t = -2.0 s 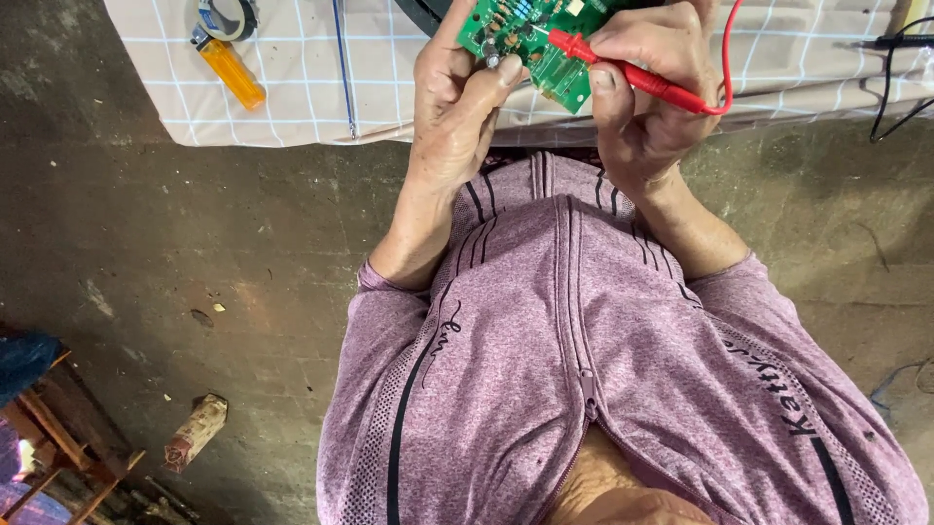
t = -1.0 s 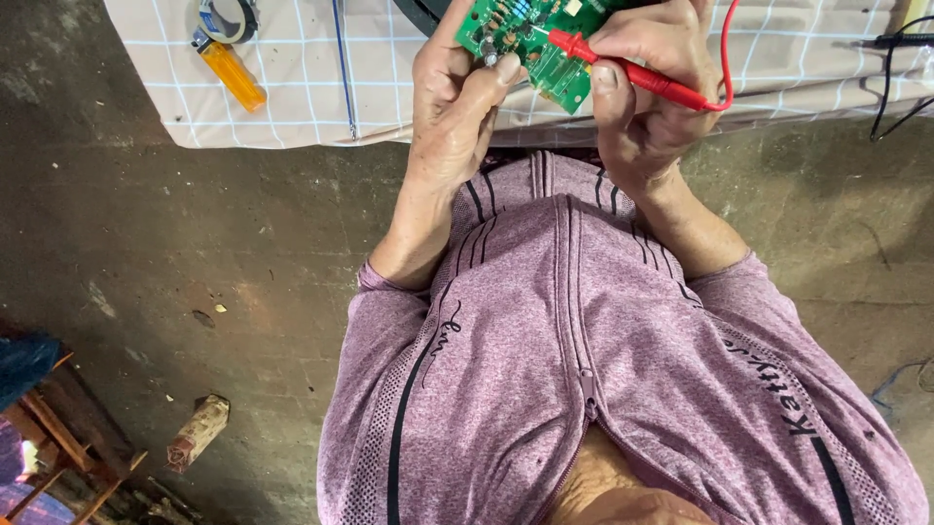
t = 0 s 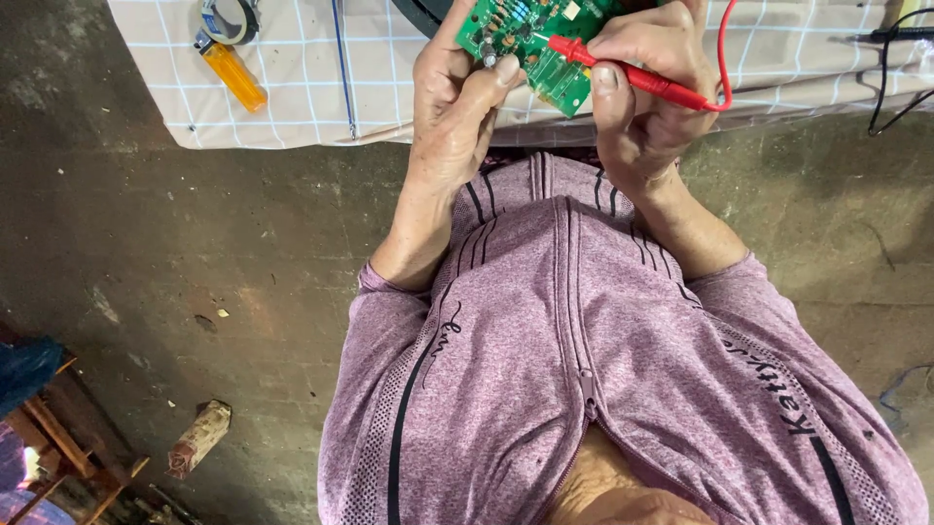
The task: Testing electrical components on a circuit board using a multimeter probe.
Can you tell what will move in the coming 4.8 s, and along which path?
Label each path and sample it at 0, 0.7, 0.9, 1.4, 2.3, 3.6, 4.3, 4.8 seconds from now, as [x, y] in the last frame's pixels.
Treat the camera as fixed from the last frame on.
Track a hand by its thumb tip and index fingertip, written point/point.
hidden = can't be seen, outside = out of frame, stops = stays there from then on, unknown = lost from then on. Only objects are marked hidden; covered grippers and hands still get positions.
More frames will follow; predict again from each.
green circuit board with copper terminals: [543, 38] [544, 39] [543, 41] [541, 41] [541, 43] [548, 55] [544, 73] [538, 57]
red multimeter probe: [626, 71] [628, 73] [624, 75] [630, 77] [636, 73] [670, 77] [672, 102] [679, 56]
left hand: [518, 58]/outside [520, 59]/outside [520, 59]/outside [513, 64]/outside [500, 63]/outside [502, 80]/[485, 0] [499, 101]/[502, 10] [491, 82]/outside
right hand: [606, 61]/[595, 56] [610, 63]/[602, 56] [606, 61]/[596, 59] [611, 66]/[604, 59] [618, 61]/[618, 47] [657, 68]/[646, 56] [656, 99]/[646, 79] [664, 42]/[654, 32]

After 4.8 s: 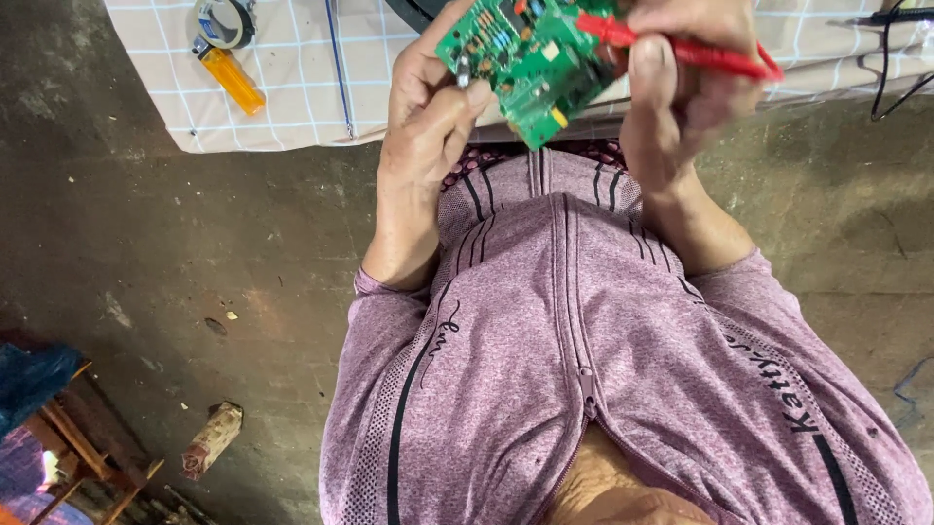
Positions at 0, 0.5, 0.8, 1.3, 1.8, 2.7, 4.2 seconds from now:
green circuit board with copper terminals: [531, 54] outside outside outside outside outside outside
red multimeter probe: [668, 48] outside outside hidden hidden outside hidden
left hand: [485, 81]/outside outside outside outside outside stops
right hand: [653, 35]/[643, 25] outside outside unknown

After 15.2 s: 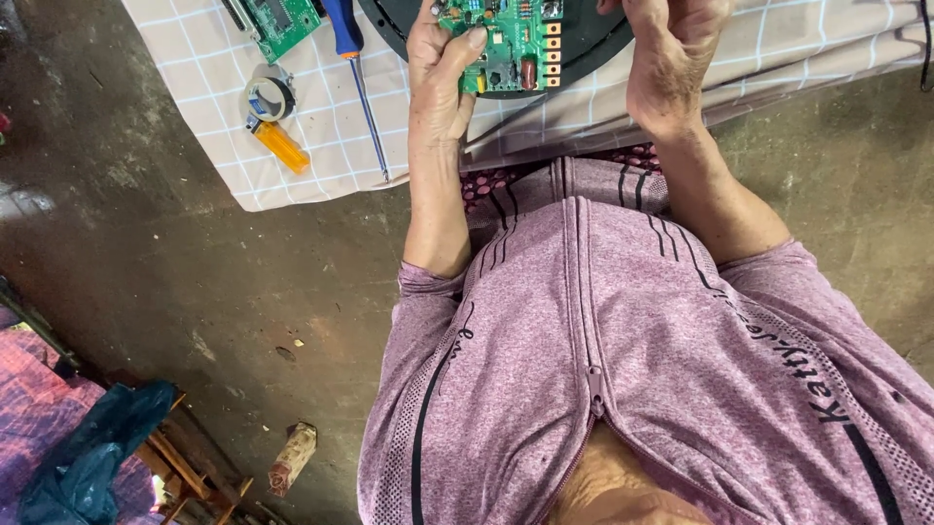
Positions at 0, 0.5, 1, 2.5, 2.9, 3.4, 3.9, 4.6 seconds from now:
green circuit board with copper terminals: [505, 32] [504, 32] [505, 31] [498, 65] [497, 69] stops
red multimeter probe: hidden hidden [685, 3] [620, 69] [623, 76] [626, 84] [630, 85] [622, 91]
left hand: [481, 33]/outside [481, 32]/outside [483, 32]/outside [485, 79]/[480, 96] [487, 82]/[449, 139] [488, 86]/[450, 50] stops

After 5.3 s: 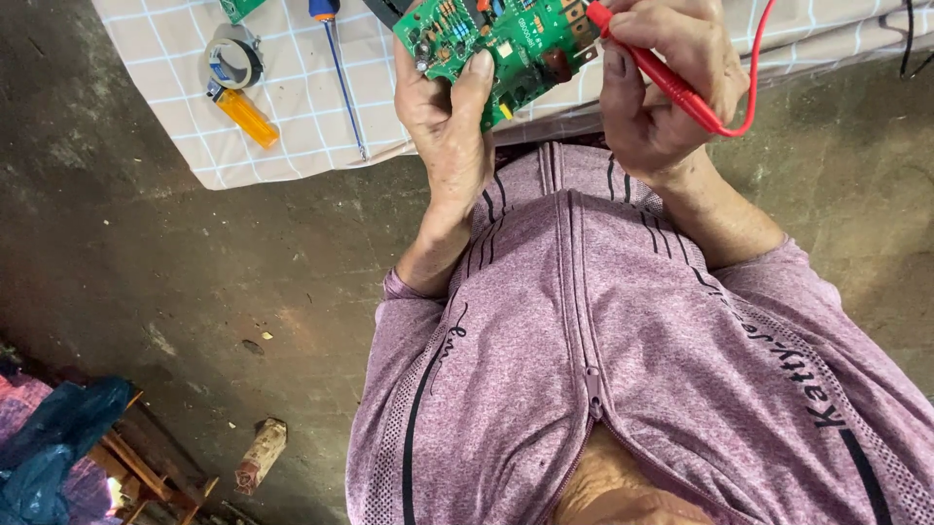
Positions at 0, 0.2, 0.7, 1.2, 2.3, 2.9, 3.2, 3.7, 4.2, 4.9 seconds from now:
green circuit board with copper terminals: [496, 44] [495, 42] [494, 37] [492, 8] stops
red multimeter probe: [652, 67] [654, 66] [646, 49] outside outside outside outside outside [608, 4] [609, 7]
left hand: [485, 58]/[430, 3] [487, 58]/[428, 1] [486, 51]/outside [479, 21]/outside [477, 19]/outside [474, 26]/outside [477, 23]/outside [474, 23]/outside stops
right hand: [619, 38]/[622, 32] [623, 36]/[625, 26] [618, 19]/[613, 8] outside outside outside outside outside outside outside

